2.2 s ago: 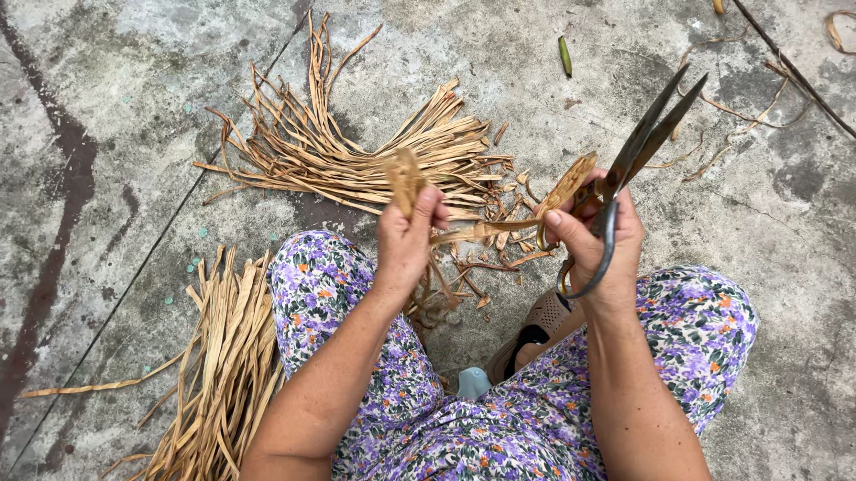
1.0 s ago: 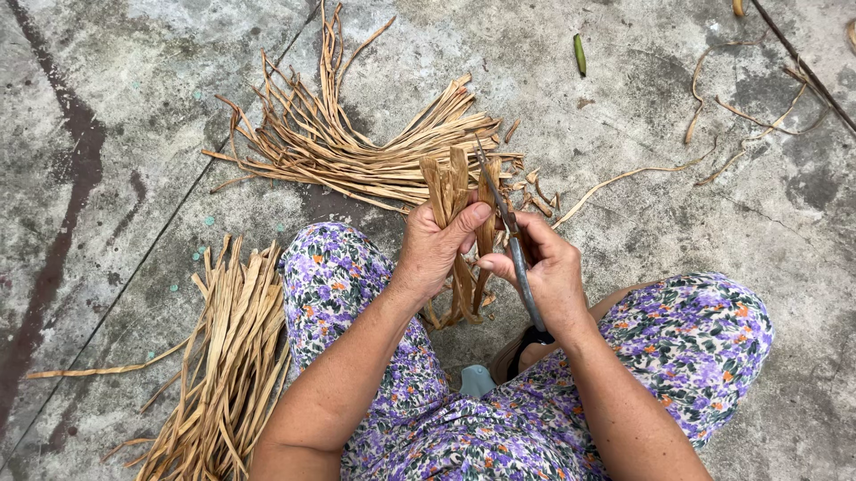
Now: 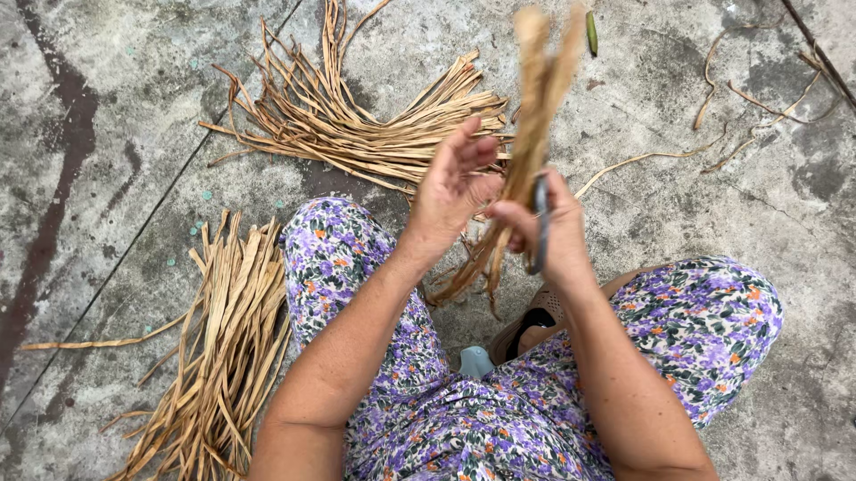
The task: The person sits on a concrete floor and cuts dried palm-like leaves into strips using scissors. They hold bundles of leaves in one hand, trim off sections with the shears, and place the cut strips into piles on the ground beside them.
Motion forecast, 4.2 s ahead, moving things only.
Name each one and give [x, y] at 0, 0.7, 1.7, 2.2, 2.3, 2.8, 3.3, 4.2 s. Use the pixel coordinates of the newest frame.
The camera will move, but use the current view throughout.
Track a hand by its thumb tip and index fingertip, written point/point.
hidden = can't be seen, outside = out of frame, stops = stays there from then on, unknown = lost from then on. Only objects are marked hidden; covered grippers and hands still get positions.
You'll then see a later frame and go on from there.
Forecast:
large metal scissors: [540, 194] [670, 149] [513, 221] [502, 211] [503, 211] [514, 219] [476, 260] [504, 223]
bunch of dried leaf strips: [527, 160] [460, 127] [360, 134] [410, 158] [410, 158] [402, 156] [350, 139] [354, 145]
left hand: [495, 185]/[484, 129] [461, 160]/[479, 179] [282, 117]/[297, 102] [346, 126]/[372, 113] [348, 126]/[376, 113] [335, 123]/[362, 105] [263, 121]/[274, 97] [267, 122]/[282, 101]
right hand: [495, 205]/[508, 189] [646, 145]/[637, 135] [508, 231]/[503, 209] [472, 240]/[485, 206] [473, 238]/[485, 209] [486, 240]/[490, 220] [465, 261]/[453, 256] [498, 229]/[477, 236]

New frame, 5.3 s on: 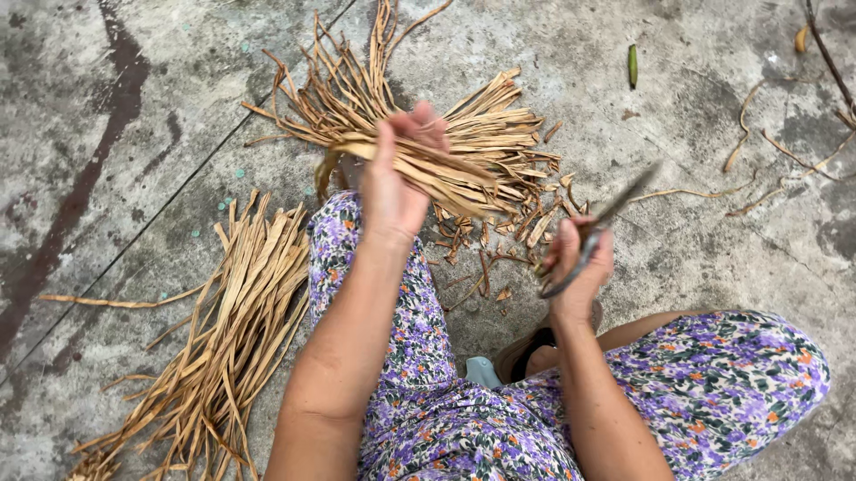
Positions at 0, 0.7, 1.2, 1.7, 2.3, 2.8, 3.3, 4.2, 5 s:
large metal scissors: [593, 232] [539, 266] [563, 280] [678, 248] [733, 221] [770, 293] [796, 361] [775, 318] [686, 211]
bunch of dried leaf strips: [415, 163] [479, 188] [288, 133] hidden hidden hidden hidden hidden hidden
bunch of dried leaf strips: hidden hidden hidden hidden hidden hidden hidden [427, 144] [395, 87]
left hand: [381, 124]/[408, 125] [469, 135]/[479, 150] [208, 71]/[246, 78] outside [330, 217]/[314, 191] [404, 150]/[408, 140] [425, 159]/[423, 143] [425, 152]/[427, 139] [414, 98]/[415, 90]
right hand: [561, 222]/[563, 223] [526, 281]/[530, 263] [538, 277]/[546, 257] [636, 237]/[655, 222] [702, 225]/[706, 210] [750, 324]/[741, 303] [762, 393]/[749, 354] [716, 351]/[717, 321] [644, 244]/[641, 219]

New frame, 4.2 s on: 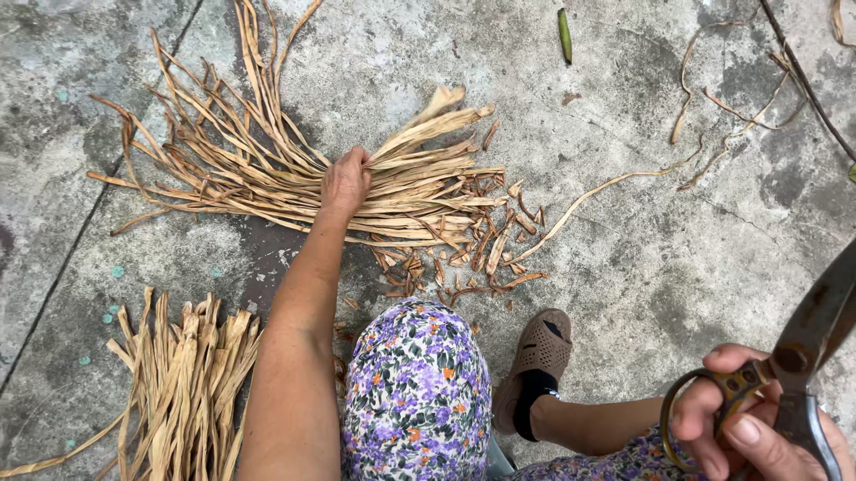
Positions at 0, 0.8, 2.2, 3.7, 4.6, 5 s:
large metal scissors: [789, 367] [702, 283] [736, 233] [575, 296] [632, 286] [628, 285]
bunch of dried leaf strips: [368, 160] [318, 120] [528, 299] [424, 270] [514, 308] [521, 314]
left hand: [368, 170]/[366, 155] [344, 130]/[343, 116] [536, 320]/[541, 276] [473, 271]/[468, 247] [529, 320]/[532, 303] [531, 320]/[538, 303]
right hand: [737, 412]/[725, 364] [660, 325]/[648, 285] [634, 264]/[666, 226] [550, 356]/[560, 271] [568, 315]/[594, 265] [562, 313]/[591, 263]

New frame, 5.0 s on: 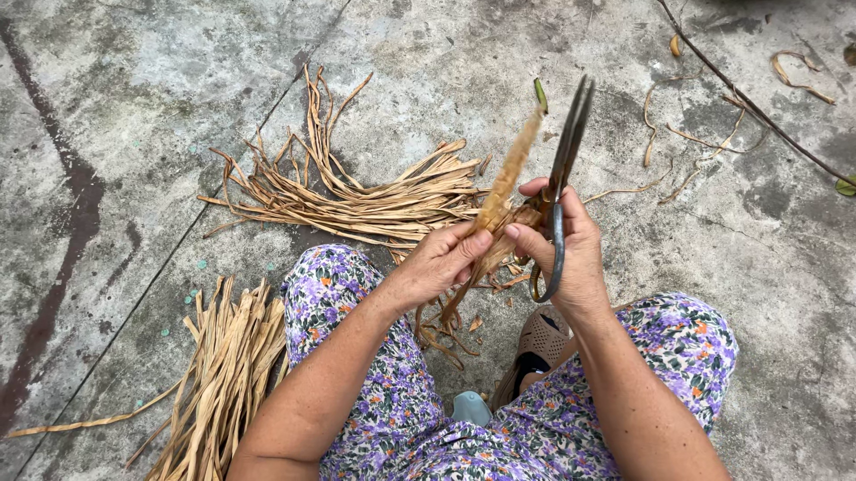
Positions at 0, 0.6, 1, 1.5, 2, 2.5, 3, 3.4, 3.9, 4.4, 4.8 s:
large metal scissors: [552, 200] [572, 189] [594, 186] [600, 181] [577, 195] [566, 204] [557, 209] [551, 212] [495, 233] [505, 244] [510, 224]
bunch of dried leaf strips: [481, 238] [480, 240] [492, 266] [496, 256] [447, 252] [457, 249] [463, 246] [451, 249] [447, 249] [451, 252] [438, 238]
left hand: [487, 236]/[502, 242] [489, 242]/[499, 249] [507, 306]/[506, 268] [496, 274]/[499, 234] [459, 215]/[467, 204] [483, 227]/[486, 226] [495, 240]/[487, 227] [481, 230]/[475, 217] [461, 215]/[461, 206] [466, 214]/[468, 207] [440, 197]/[452, 195]
right hand: [507, 227]/[525, 190] [525, 214]/[548, 176] [540, 213]/[567, 173] [545, 203]/[570, 170] [524, 221]/[552, 182] [513, 233]/[536, 191] [507, 234]/[535, 191] [502, 240]/[525, 193] [462, 270]/[494, 213] [474, 259]/[492, 226] [467, 256]/[493, 212]

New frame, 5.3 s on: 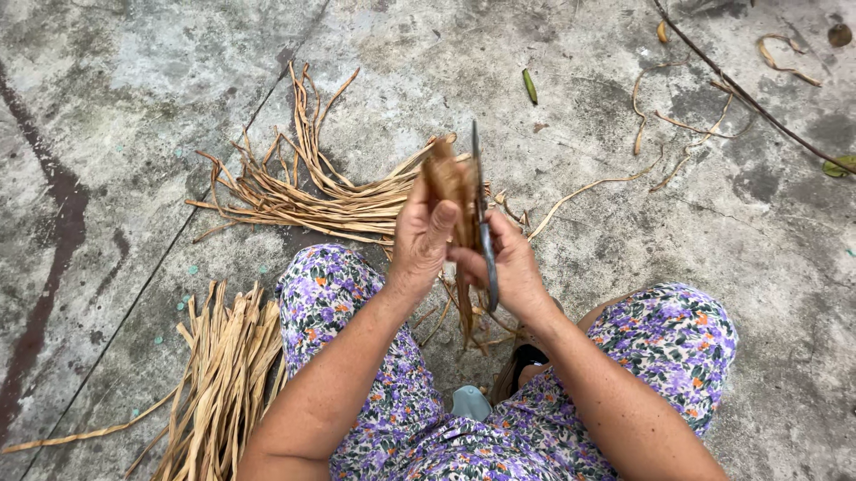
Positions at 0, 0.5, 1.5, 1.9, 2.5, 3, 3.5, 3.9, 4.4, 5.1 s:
large metal scissors: [483, 224] [529, 224] [441, 328] [519, 228] [502, 228] [501, 233] [544, 220] [531, 231] [511, 242] [544, 223]
bunch of dried leaf strips: [457, 220] [498, 243] [392, 219] [384, 244] [409, 217] [413, 210] [407, 201] [422, 215] [374, 184] [396, 200]
left hand: [439, 206]/[448, 177] [448, 190]/[479, 194] [378, 102]/[409, 108] [417, 153]/[432, 133] [449, 204]/[439, 198] [448, 200]/[449, 186] [435, 184]/[449, 169] [450, 205]/[466, 195] [399, 164]/[417, 162] [431, 177]/[449, 183]
right hand: [454, 249]/[465, 227] [483, 248]/[488, 219] [474, 346]/[453, 320] [504, 278]/[521, 217] [492, 277]/[515, 220] [491, 279]/[510, 232] [522, 239]/[523, 221] [514, 244]/[512, 236] [505, 250]/[491, 242] [516, 236]/[514, 224]

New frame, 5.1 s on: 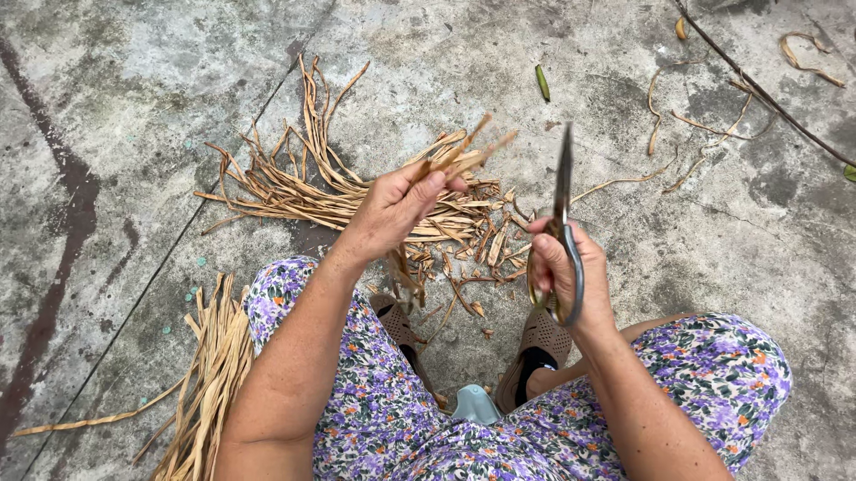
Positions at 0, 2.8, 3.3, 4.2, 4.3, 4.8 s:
large metal scissors: [559, 227] [795, 294] [766, 252] [762, 207] [758, 195] [745, 164]
bunch of dried leaf strips: hidden hidden hidden [397, 203] [401, 202] [395, 168]
left hand: [445, 178]/[463, 184] [372, 182]/[373, 182] [403, 187]/[404, 178] [407, 209]/[401, 199] [410, 213]/[404, 197] [404, 178]/[403, 171]
right hand: [529, 240]/[528, 227] [829, 261]/[839, 287] [813, 242]/[778, 223] [778, 231]/[742, 218] [771, 220]/[731, 210] [732, 196]/[705, 191]

